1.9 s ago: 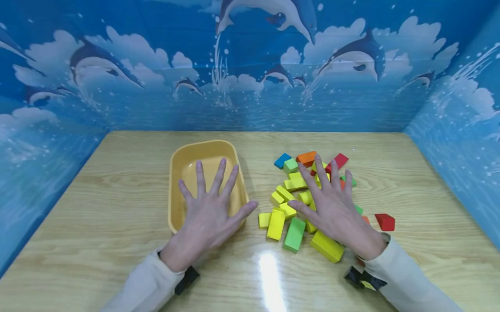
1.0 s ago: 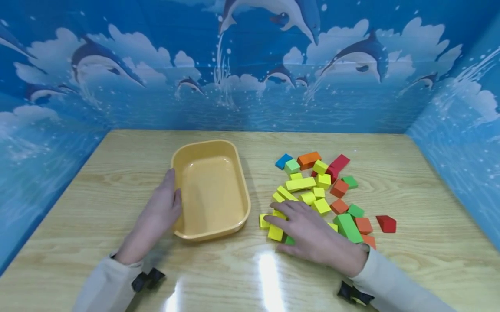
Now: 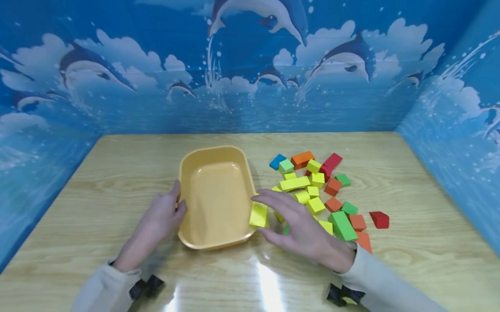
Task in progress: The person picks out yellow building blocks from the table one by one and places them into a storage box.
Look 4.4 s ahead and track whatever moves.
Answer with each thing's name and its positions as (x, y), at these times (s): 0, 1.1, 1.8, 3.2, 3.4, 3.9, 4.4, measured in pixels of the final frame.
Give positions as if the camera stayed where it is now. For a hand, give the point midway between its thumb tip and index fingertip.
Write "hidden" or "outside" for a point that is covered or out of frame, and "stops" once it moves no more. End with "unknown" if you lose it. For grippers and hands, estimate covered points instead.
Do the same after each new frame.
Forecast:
tan plastic storage box: (217, 198) (219, 199) (219, 200) (219, 198) (219, 199) (226, 199) (227, 202)
yellow arch block: (259, 215) (243, 224) stops
large yellow rectangular block: hidden hidden (325, 245) (272, 206) (254, 208) (218, 222) (218, 234)
left hand: (179, 190) (181, 191) (181, 190) (183, 204) (185, 212) (193, 214) (195, 214)
right hand: (255, 215) (236, 230) (315, 237) (263, 205) (245, 207) (215, 223) (214, 233)

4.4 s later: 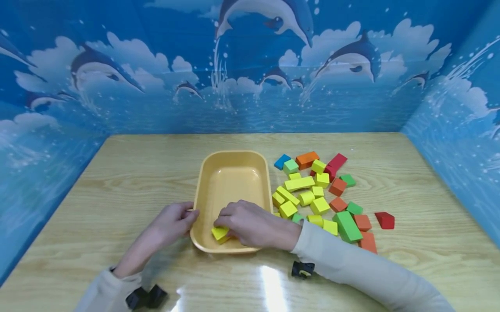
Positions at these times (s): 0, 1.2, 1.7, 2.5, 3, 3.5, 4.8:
yellow half-round block: (318, 166) (318, 166) (318, 166) (316, 166) (315, 169) (309, 184) (259, 226)
right hand: (220, 232) (221, 230) (222, 228) (310, 167) (313, 169) (306, 184) (265, 232)

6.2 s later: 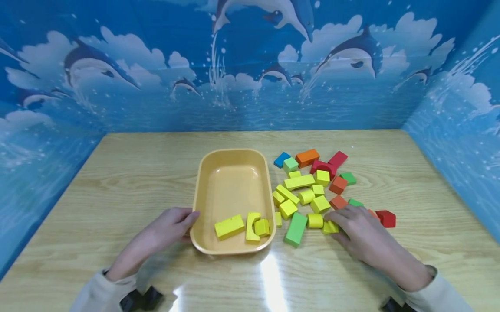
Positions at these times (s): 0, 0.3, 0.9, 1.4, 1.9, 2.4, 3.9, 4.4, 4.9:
tan plastic storage box: (233, 201) (233, 201) (233, 202) (233, 203) (233, 205) (233, 213) (236, 221) stops
small flat yellow block: (330, 226) (332, 219) (241, 228) (235, 231) (229, 235) (222, 239) stops
yellow cylinder block: (315, 221) (315, 221) (315, 221) (315, 221) (315, 221) (315, 221) (275, 211) (254, 223) (256, 224)
right hand: (328, 230) (331, 229) (240, 238) (204, 223) (214, 226) (252, 208) (268, 210) (255, 223) (253, 226)

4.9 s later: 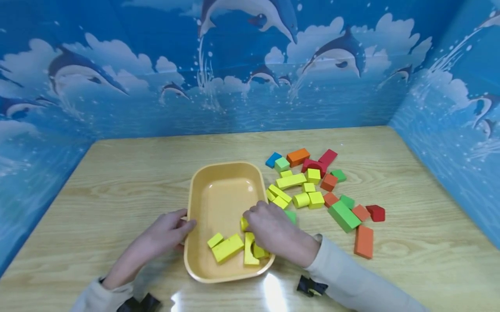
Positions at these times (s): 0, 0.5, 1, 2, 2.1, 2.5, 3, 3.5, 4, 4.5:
yellow cylinder block: (246, 223) (242, 181) stops
yellow cube block: (316, 199) (316, 199) (316, 199) (314, 202) (314, 201) (285, 201) (245, 216) (220, 223) stops
right hand: (246, 227) (254, 201) (311, 199) (313, 204) (312, 202) (283, 203) (246, 218) (243, 217) (246, 207) (286, 193)

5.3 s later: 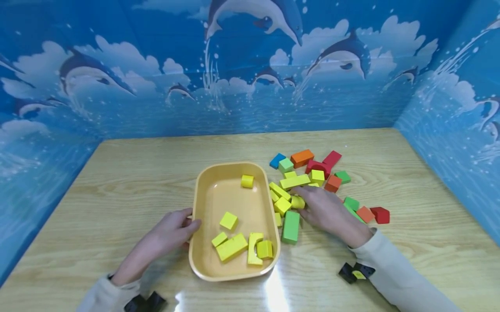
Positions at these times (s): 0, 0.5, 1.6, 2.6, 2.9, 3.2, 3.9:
yellow cylinder block: (298, 202) (287, 199) (244, 221) (212, 199) stops
right hand: (292, 203) (288, 208) (244, 229) (242, 214) (264, 195) (303, 188) (314, 193)

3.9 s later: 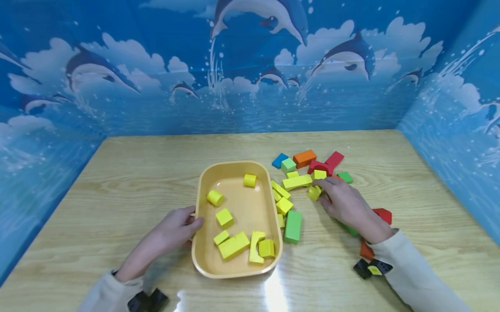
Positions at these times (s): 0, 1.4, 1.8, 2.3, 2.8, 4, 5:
small yellow cube block: (314, 192) (296, 188) (259, 207) (253, 222) stops
yellow cube block: (320, 175) (320, 175) (320, 175) (320, 175) (320, 175) (319, 177) (289, 181)
right hand: (316, 193) (298, 195) (264, 214) (255, 226) (250, 218) (317, 175) (285, 185)

